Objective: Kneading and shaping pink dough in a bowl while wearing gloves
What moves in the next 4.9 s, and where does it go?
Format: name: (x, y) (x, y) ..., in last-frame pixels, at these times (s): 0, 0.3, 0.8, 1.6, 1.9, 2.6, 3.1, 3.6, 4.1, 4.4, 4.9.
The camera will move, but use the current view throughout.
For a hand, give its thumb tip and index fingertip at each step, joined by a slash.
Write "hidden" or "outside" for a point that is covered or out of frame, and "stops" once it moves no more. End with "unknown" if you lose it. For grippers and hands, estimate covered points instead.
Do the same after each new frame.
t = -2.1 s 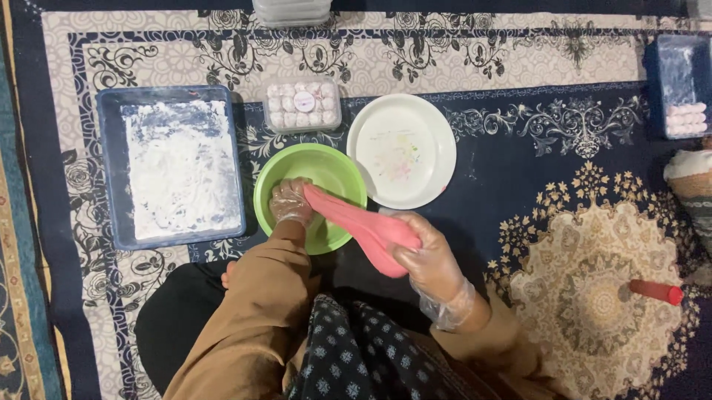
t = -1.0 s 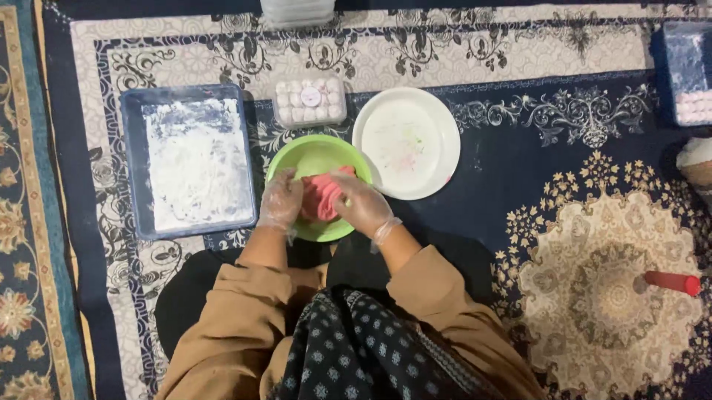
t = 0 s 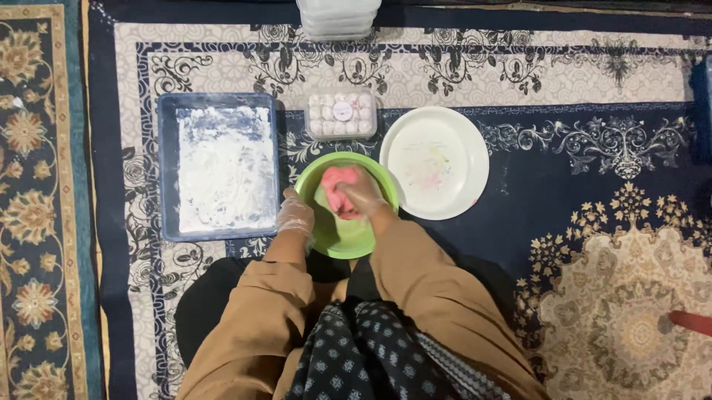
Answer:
pink dough: (340, 189) (367, 189) (364, 212) (349, 210) (339, 209) (340, 216) (326, 200) (333, 211) (348, 217) (352, 211) (344, 217)
left hand: (300, 206)/(287, 194) (302, 203)/(293, 194) (302, 206)/(292, 196) (350, 232)/(334, 191) (346, 229)/(333, 188) (318, 192)/(318, 180) (307, 195)/(297, 179) (300, 200)/(291, 185) (302, 198)/(300, 183) (344, 226)/(339, 195) (341, 231)/(333, 199)
right hand: (315, 200)/(324, 181) (374, 195)/(377, 168) (351, 250)/(337, 230) (353, 228)/(357, 206) (340, 222)/(343, 203) (335, 232)/(340, 194) (324, 227)/(321, 197) (332, 193)/(326, 196) (338, 238)/(330, 222) (346, 233)/(338, 231) (349, 231)/(331, 197)

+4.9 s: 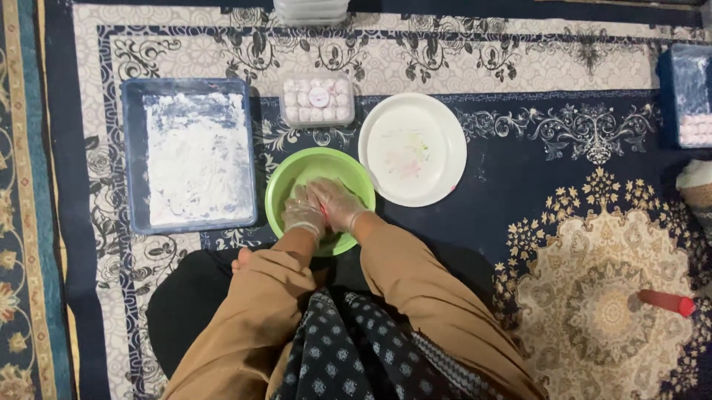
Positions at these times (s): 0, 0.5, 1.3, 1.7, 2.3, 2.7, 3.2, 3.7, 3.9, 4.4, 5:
pink dough: (323, 208) (322, 201) (354, 211) (334, 194) (335, 183) (319, 188) (319, 193) (356, 226) (352, 213) (323, 197) (324, 189)
left hand: (320, 222)/(311, 190) (311, 200)/(306, 184) (323, 211)/(303, 188) (331, 209)/(322, 193) (331, 220)/(320, 182) (315, 225)/(297, 182) (319, 218)/(302, 180) (320, 203)/(318, 187) (330, 215)/(319, 189) (301, 192)/(301, 175) (321, 221)/(312, 182)
right hand: (327, 221)/(307, 188) (324, 220)/(324, 215) (367, 235)/(372, 208) (316, 238)/(315, 219) (334, 176)/(350, 179) (314, 190)/(327, 191) (305, 203)/(315, 184) (362, 240)/(364, 218) (362, 231)/(366, 205) (305, 240)/(302, 227) (320, 201)/(315, 177)

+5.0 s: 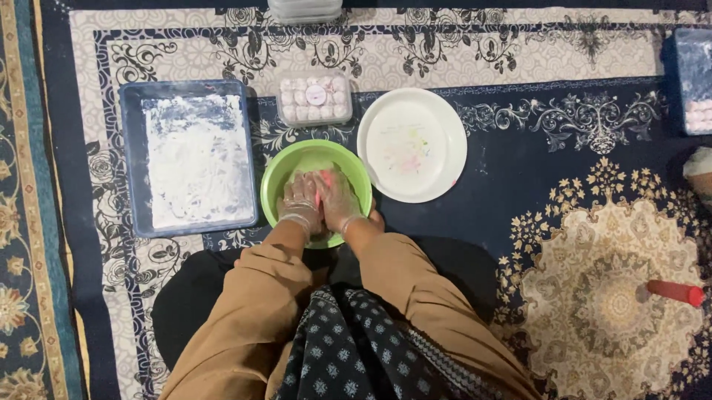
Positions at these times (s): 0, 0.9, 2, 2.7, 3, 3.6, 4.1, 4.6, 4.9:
pink dough: (323, 187) (341, 218) (328, 201) (324, 192) (323, 208) (346, 219) (332, 188) (324, 180) (322, 172)
left hand: (321, 219)/(311, 180) (315, 204)/(314, 184) (306, 191)/(312, 181) (329, 221)/(309, 180) (316, 209)/(313, 181) (328, 222)/(319, 185) (294, 199)/(287, 172) (321, 222)/(309, 177) (334, 213)/(312, 173)
right hand: (319, 199)/(314, 175) (345, 240)/(344, 221) (337, 199)/(349, 186) (311, 197)/(332, 178) (317, 227)/(321, 208) (348, 246)/(348, 221) (306, 228)/(310, 212) (328, 205)/(306, 175) (328, 209)/(318, 180)

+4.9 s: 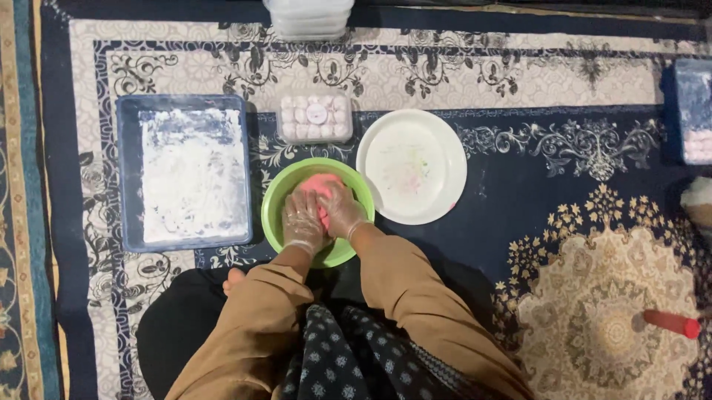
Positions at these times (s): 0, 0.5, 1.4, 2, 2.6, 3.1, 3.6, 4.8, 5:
pink dough: (320, 192) (338, 224) (355, 221) (344, 216) (332, 223) (332, 204) (328, 205) (322, 226) (322, 226)
left hand: (330, 235)/(310, 194) (324, 222)/(316, 199) (327, 236)/(312, 203) (329, 227)/(330, 209) (325, 231)/(310, 202) (327, 233)/(308, 211) (329, 237)/(311, 200) (230, 269)/(231, 217) (258, 287)/(261, 241)
right hand: (324, 229)/(315, 199) (337, 249)/(340, 223) (377, 240)/(386, 208) (314, 264)/(319, 261) (339, 227)/(337, 203) (305, 221)/(308, 205) (345, 235)/(335, 211) (266, 369)/(290, 322) (275, 386)/(302, 365)

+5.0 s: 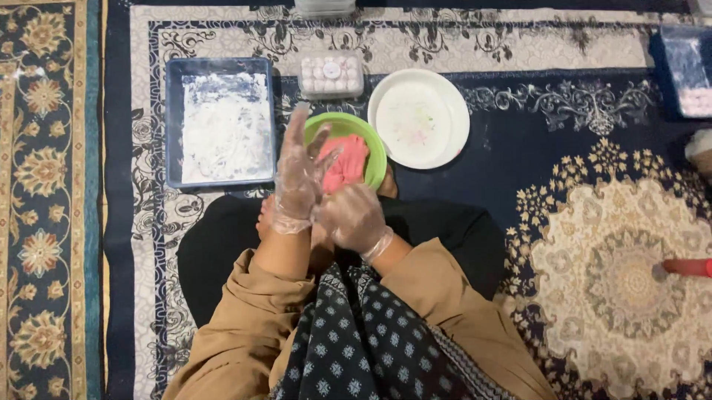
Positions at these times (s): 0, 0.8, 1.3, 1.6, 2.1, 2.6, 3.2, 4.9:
left hand: (292, 122)/(293, 104) (277, 169)/(258, 129) (207, 151)/(223, 99) (206, 119)/(216, 69) (387, 173)/(375, 154) (402, 217)/(389, 208) (403, 204)/(395, 205) (392, 172)/(390, 157)
right hand: (305, 228)/(327, 222) (292, 289)/(316, 291) (295, 232)/(309, 231) (290, 202)/(303, 194) (412, 96)/(391, 73) (400, 107)/(410, 85) (455, 115)/(427, 78) (406, 181)/(392, 112)

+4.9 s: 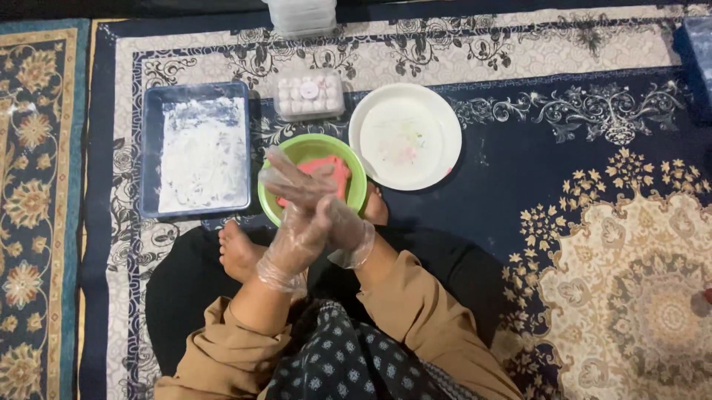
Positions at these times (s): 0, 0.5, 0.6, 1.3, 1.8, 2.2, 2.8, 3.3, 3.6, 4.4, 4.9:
left hand: (331, 212)/(334, 193) (351, 235)/(341, 225) (346, 233)/(340, 225) (353, 246)/(343, 247) (340, 235)/(335, 234) (354, 239)/(333, 224) (356, 237)/(350, 240) (353, 217)/(351, 202) (349, 224)/(356, 209) (354, 245)/(342, 247) (165, 164)/(183, 129)
right hand: (343, 224)/(324, 144) (301, 189)/(302, 140) (301, 182)/(298, 146) (288, 212)/(284, 173) (332, 165)/(324, 150) (379, 137)/(347, 118) (398, 137)/(367, 116) (314, 164)/(324, 128) (309, 175)/(317, 142) (290, 216)/(284, 191) (256, 270)/(272, 216)

